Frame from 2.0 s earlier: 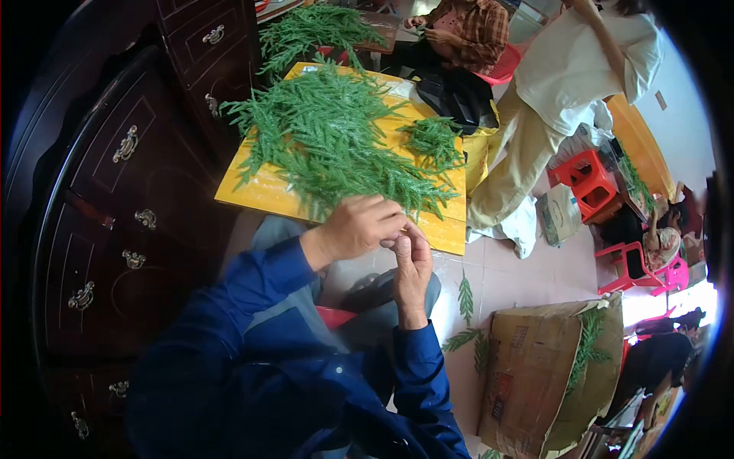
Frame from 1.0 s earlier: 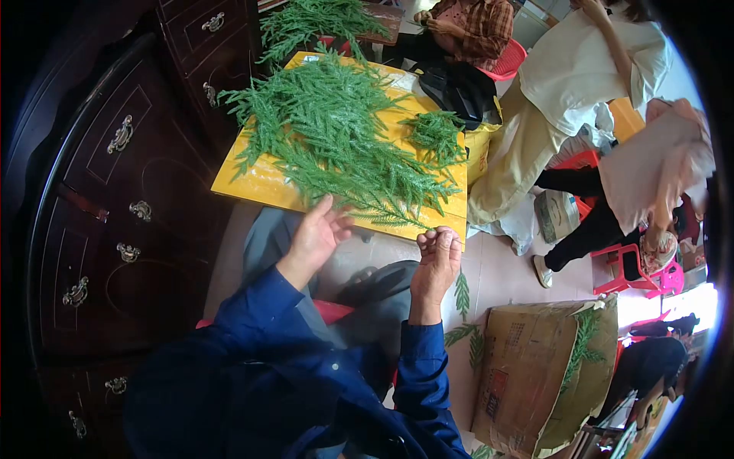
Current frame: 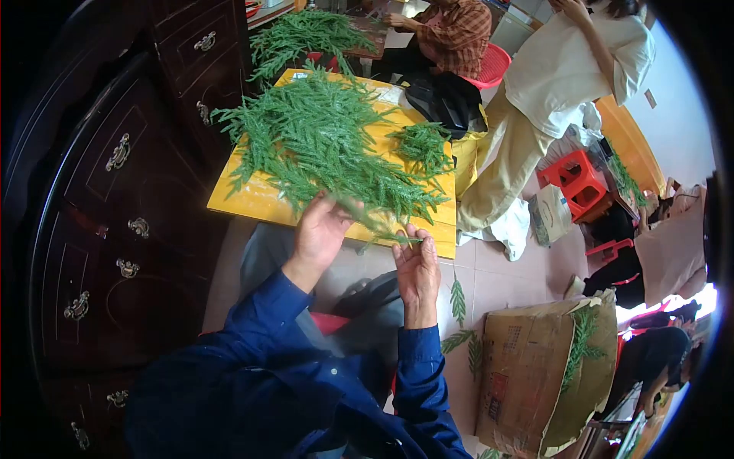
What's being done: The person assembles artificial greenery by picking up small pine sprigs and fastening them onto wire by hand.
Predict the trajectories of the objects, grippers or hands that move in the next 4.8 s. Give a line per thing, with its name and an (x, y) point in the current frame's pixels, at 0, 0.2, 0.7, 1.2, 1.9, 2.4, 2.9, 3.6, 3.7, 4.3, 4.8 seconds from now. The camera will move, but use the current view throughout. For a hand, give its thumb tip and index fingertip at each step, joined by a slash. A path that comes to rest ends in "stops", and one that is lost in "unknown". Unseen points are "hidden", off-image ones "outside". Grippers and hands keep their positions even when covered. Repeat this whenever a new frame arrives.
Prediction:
green artificial pine sprig: (373, 225) (376, 256) (374, 267) (373, 259) (377, 261) (376, 263) (376, 260) (381, 261) (382, 261) (384, 262) (377, 263)
left hand: (331, 198)/(335, 195) (349, 217)/(357, 218) (377, 236)/(381, 235) (374, 237)/(377, 238) (386, 238)/(383, 241) stops
right hand: (433, 238)/(422, 232) (435, 242)/(424, 236) (415, 239)/(399, 243) (388, 245)/(386, 228) (390, 247)/(392, 239) (390, 248)/(391, 241) (390, 249)/(391, 245) (398, 242)/(393, 238) (400, 242)/(394, 238) (399, 242)/(398, 243) (392, 247)/(391, 244)

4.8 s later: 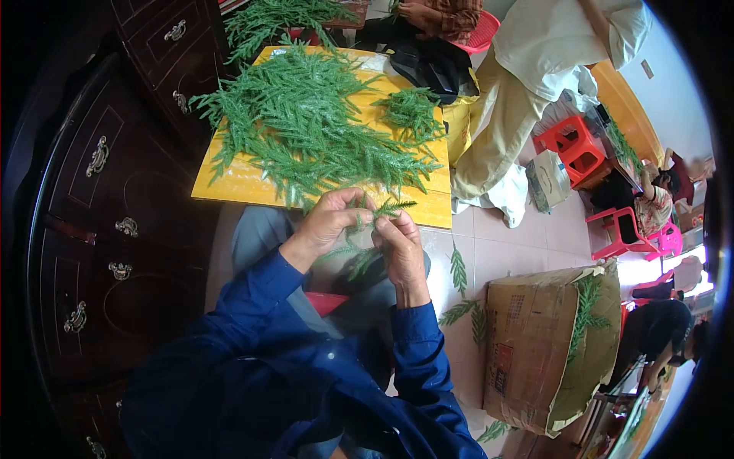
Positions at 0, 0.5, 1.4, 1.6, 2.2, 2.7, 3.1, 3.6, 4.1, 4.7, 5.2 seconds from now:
green artificial pine sprig: (366, 239) (370, 242) (359, 235) (360, 237) (346, 250) (352, 245) (358, 243) (366, 238) (364, 246) (362, 230) (364, 234)
left hand: (370, 215)/(372, 210) (373, 223)/(377, 218) (365, 212)/(366, 210) (367, 215)/(369, 212) (352, 222)/(356, 219) (362, 215)/(364, 214) (364, 217)/(365, 214) (367, 211)/(371, 209) (368, 226)/(370, 226) (359, 206)/(364, 207) (367, 210)/(367, 212)
right hand: (381, 220)/(381, 217) (389, 215)/(385, 225) (378, 223)/(381, 209) (383, 221)/(384, 209) (365, 238)/(374, 229) (366, 233)/(374, 218) (371, 226)/(375, 217) (378, 226)/(380, 217) (380, 226)/(375, 229) (382, 225)/(389, 222) (387, 222)/(388, 218)

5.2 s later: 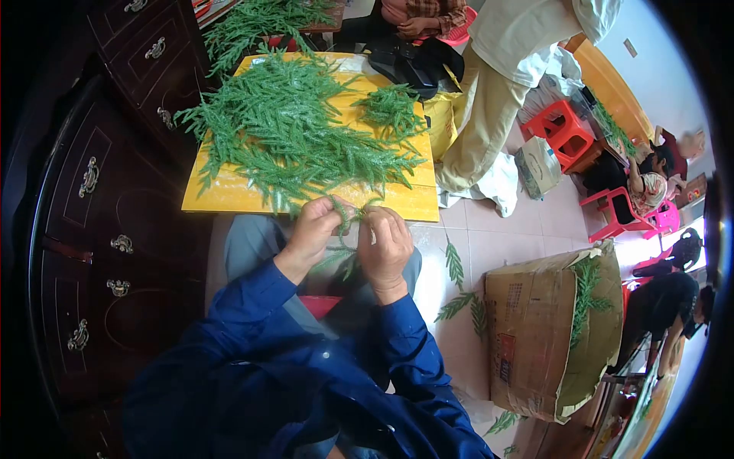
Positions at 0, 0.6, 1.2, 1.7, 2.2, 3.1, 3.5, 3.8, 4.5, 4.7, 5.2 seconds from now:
green artificial pine sprig: (347, 233) (351, 230) (353, 240) (355, 244) (348, 264) (345, 247) (341, 249) (342, 248) (332, 256) stops
left hand: (349, 209)/(350, 211) (349, 203)/(351, 203) (353, 213)/(353, 213) (353, 219)/(357, 219) (351, 229)/(351, 229) (343, 219)/(345, 219) (342, 220)/(344, 220) (344, 219)/(348, 219) (340, 223)/(342, 225) (339, 219)/(341, 221) (342, 216)/(340, 217)
right hand: (370, 219)/(370, 215) (375, 215)/(379, 207) (373, 212)/(369, 217) (370, 213)/(362, 222) (361, 225)/(355, 230) (354, 227)/(363, 220) (352, 226)/(361, 220) (356, 226)/(364, 220) (345, 242)/(356, 230) (347, 239)/(355, 227) (352, 231)/(354, 231)

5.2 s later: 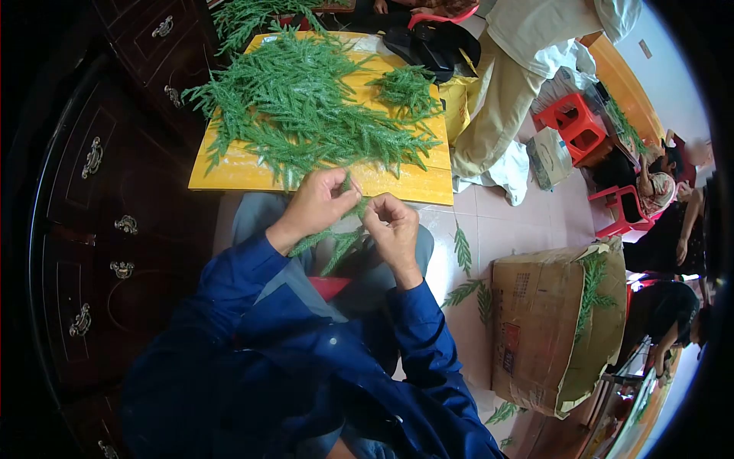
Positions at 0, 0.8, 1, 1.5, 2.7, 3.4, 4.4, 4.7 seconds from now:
left hand: (358, 195)/(355, 196) (356, 196)/(361, 193) (354, 194)/(359, 192) (357, 195)/(359, 194) (357, 196)/(362, 194) (334, 227)/(345, 228) (338, 219)/(334, 211) (341, 223)/(339, 221)
right hand: (367, 210)/(369, 210) (370, 202)/(372, 200) (370, 204)/(374, 201) (374, 199)/(370, 202) (374, 202)/(370, 205) (351, 230)/(351, 232) (351, 214)/(350, 221) (369, 202)/(365, 199)

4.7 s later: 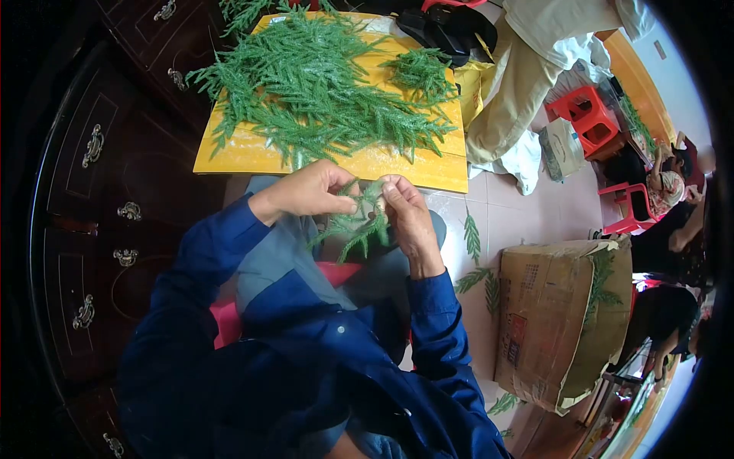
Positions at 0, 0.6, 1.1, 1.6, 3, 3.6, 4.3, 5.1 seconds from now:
green artificial pine sprig: (364, 221) (369, 214) (372, 209) (368, 219) (364, 265) (366, 221) (359, 225) (353, 228)
left hand: (354, 210)/(352, 207) (361, 202)/(364, 199) (366, 194)/(360, 195) (368, 198)/(362, 198) (340, 244)/(342, 244) (330, 200)/(338, 201) (352, 207)/(349, 202) (351, 212)/(351, 209)
right hand: (383, 188)/(379, 184) (361, 212)/(360, 214) (386, 194)/(392, 193) (376, 201)/(379, 199) (355, 249)/(368, 252) (381, 197)/(377, 196) (372, 204)/(370, 209) (369, 209)/(364, 217)

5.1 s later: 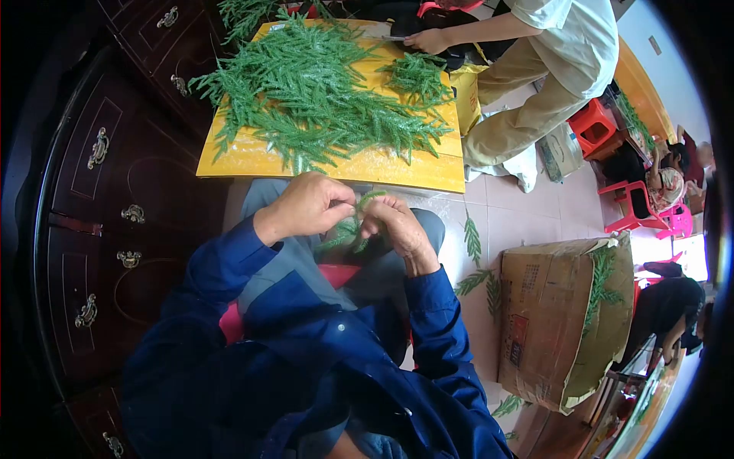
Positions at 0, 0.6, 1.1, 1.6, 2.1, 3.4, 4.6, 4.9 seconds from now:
green artificial pine sprig: (352, 226) (349, 226) (348, 229) (345, 230) (349, 227) (363, 219) (369, 196) (369, 198)
left hand: (349, 211)/(350, 208) (346, 216)/(343, 212) (343, 219)/(335, 215) (339, 221)/(333, 218) (341, 221)/(336, 218) (348, 211)/(349, 207) (356, 186)/(355, 190) (351, 185)/(350, 187)
right hand: (367, 208)/(363, 216) (361, 211)/(359, 221) (360, 216)/(358, 223) (357, 221)/(354, 226) (357, 220)/(357, 228) (366, 213)/(363, 214) (372, 197)/(380, 179) (376, 195)/(388, 176)

